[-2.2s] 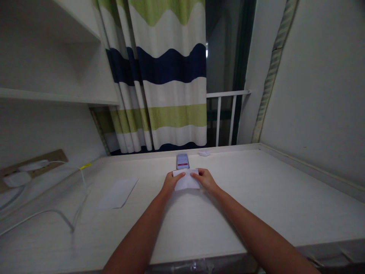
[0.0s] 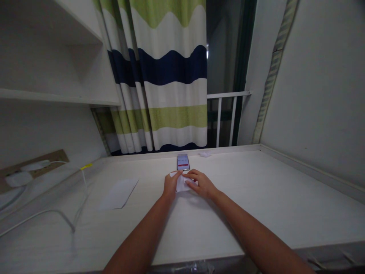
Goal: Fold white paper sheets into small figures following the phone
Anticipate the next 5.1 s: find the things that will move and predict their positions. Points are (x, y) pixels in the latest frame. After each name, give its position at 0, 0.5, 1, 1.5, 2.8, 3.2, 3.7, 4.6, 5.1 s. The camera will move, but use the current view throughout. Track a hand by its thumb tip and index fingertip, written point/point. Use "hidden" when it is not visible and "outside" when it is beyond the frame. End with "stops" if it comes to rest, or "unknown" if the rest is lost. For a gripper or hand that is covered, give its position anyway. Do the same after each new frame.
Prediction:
folded white paper: (182, 183) (185, 182) (188, 175) (188, 177) (189, 177) (188, 176) (186, 175) (184, 173) (191, 179)
left hand: (184, 171)/(183, 172) (186, 171)/(185, 172) (191, 176)/(188, 171) (193, 180)/(190, 175) (192, 180)/(189, 175) (190, 179)/(187, 174) (188, 176)/(185, 172) (186, 175)/(182, 171) (192, 179)/(190, 175)
right hand: (187, 182)/(181, 176) (187, 180)/(188, 173) (192, 174)/(193, 171) (192, 173)/(192, 173) (192, 174)/(193, 175) stops

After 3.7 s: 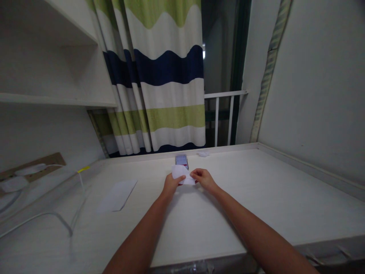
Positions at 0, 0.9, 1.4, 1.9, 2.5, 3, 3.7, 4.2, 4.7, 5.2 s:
folded white paper: (184, 175) (182, 173) (190, 179) (191, 184) (192, 185) (191, 183) (191, 187) (190, 189) stops
left hand: (186, 176)/(183, 173) (184, 175)/(181, 172) (190, 179)/(188, 175) (189, 178)/(190, 172) (188, 176)/(190, 172) (186, 173)/(191, 173) (192, 182)/(190, 189) (191, 183)/(189, 190) stops
right hand: (190, 174)/(191, 177) (190, 175)/(191, 176) (191, 173)/(192, 175) (189, 175)/(190, 176) (190, 173)/(192, 176) (191, 172)/(192, 175) (188, 177)/(186, 178) (187, 177)/(187, 181) stops

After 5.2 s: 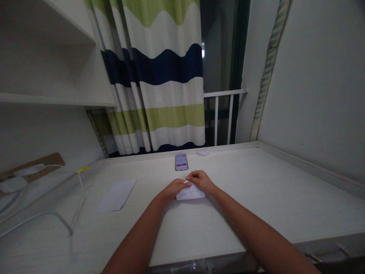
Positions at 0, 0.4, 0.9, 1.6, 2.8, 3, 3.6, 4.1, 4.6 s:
folded white paper: (190, 191) (191, 191) (191, 190) (192, 187) (192, 183) (194, 187) (182, 175) (182, 175) (185, 181)
left hand: (191, 185)/(191, 190) (192, 184)/(191, 190) (192, 185)/(191, 191) (190, 180)/(190, 188) (188, 178)/(189, 175) (191, 183)/(194, 183) (180, 172)/(182, 170) (179, 172)/(181, 170) (185, 175)/(187, 175)
right hand: (186, 178)/(187, 182) (186, 179)/(186, 182) (186, 179)/(187, 182) (189, 176)/(190, 179) (190, 174)/(191, 177) (189, 174)/(191, 179) (190, 175)/(188, 168) (190, 176)/(188, 169) (189, 181)/(186, 176)

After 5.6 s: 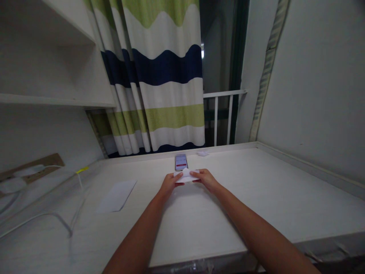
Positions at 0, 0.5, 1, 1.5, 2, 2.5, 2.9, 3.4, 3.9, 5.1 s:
right hand: (190, 173)/(188, 175) (190, 174)/(192, 177) (190, 173)/(193, 173) (191, 172)/(195, 169) (190, 174)/(194, 169) (189, 177)/(190, 172) (190, 174)/(192, 170) (191, 173)/(192, 169) (190, 174)/(191, 170) (190, 172)/(191, 174)

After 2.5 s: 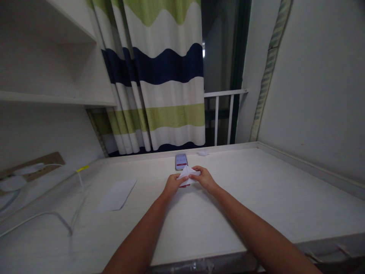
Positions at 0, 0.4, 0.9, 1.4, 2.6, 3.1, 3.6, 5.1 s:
left hand: (190, 178)/(190, 177) (186, 174)/(187, 175) (185, 172)/(187, 172) (188, 175)/(187, 173) (184, 173)/(182, 171) (183, 172)/(181, 171) (181, 170)/(181, 169) (184, 174)/(183, 170)
right hand: (189, 176)/(190, 172) (191, 174)/(193, 169) (191, 173)/(193, 169) (190, 174)/(192, 170) (191, 172)/(192, 173) (191, 170)/(190, 172) (193, 169)/(193, 171) (192, 174)/(190, 169)

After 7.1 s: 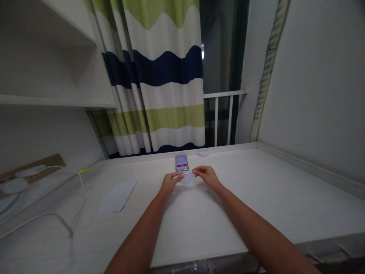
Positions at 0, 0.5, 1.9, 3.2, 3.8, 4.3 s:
folded white paper: (188, 177) (188, 177) (190, 185) (189, 176) (185, 173) (188, 179)
left hand: (184, 176)/(185, 174) (184, 174)/(186, 173) (189, 180)/(190, 182) (186, 177)/(186, 178) (186, 176)/(186, 174) (190, 179)/(188, 174)
right hand: (193, 172)/(192, 172) (194, 170)/(194, 172) (190, 179)/(189, 180) (195, 168)/(195, 171) (187, 175)/(190, 174) (188, 176)/(189, 173)

